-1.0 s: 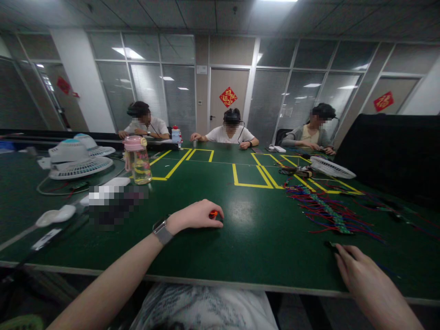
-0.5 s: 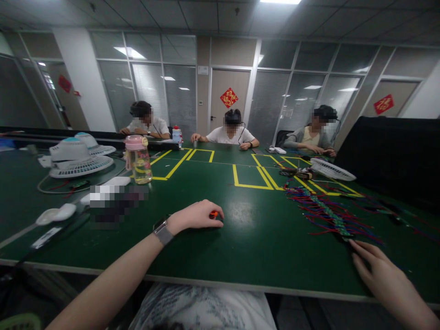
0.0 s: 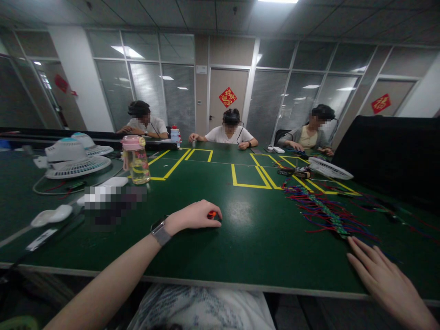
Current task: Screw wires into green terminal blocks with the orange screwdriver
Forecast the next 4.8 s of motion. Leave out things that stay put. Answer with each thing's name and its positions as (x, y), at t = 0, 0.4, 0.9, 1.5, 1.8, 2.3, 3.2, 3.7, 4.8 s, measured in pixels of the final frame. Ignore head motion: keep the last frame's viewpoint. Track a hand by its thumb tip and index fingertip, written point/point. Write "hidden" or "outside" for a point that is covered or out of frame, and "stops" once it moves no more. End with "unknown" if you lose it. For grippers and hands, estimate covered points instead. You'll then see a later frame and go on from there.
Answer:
orange and black screwdriver: (214, 216) (214, 216) (214, 216) (115, 238) (117, 246) hidden hidden (122, 255) (217, 177)
small green terminal board with wires: hidden hidden hidden (286, 186) (282, 186) (277, 186) (275, 185) (255, 186) (222, 219)
left hand: (222, 226)/(222, 221) (222, 226)/(222, 221) (222, 225)/(222, 221) (149, 201)/(148, 200) (156, 209)/(147, 204) (156, 214)/(132, 202) (156, 215)/(133, 203) (171, 218)/(158, 210) (226, 167)/(230, 171)
right hand: (353, 273)/(337, 254) (357, 244)/(360, 235) (393, 224)/(386, 210) (286, 183)/(285, 183) unknown

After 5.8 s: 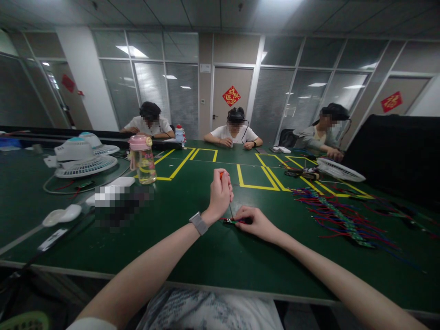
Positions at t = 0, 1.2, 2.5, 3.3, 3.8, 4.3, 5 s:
orange and black screwdriver: (225, 191) (239, 190) (234, 192) (234, 194) stops
left hand: (228, 172)/(228, 177) (242, 180)/(251, 179) (238, 175)/(242, 173) (244, 180)/(243, 180) (245, 180)/(247, 179) stops

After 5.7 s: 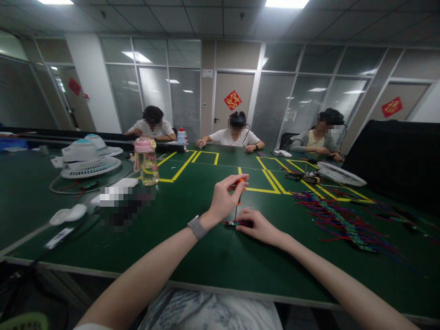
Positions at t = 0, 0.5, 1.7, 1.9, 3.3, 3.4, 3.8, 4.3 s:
left hand: (245, 183)/(251, 178) (239, 180)/(248, 180) (243, 182)/(246, 187) (240, 180)/(247, 182) stops

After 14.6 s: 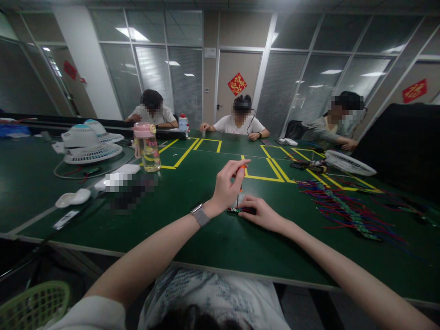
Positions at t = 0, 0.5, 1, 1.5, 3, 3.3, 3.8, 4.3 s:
left hand: (243, 168)/(252, 163) (247, 170)/(252, 168) (247, 171)/(249, 164) (243, 168)/(250, 162) (249, 172)/(252, 168) stops

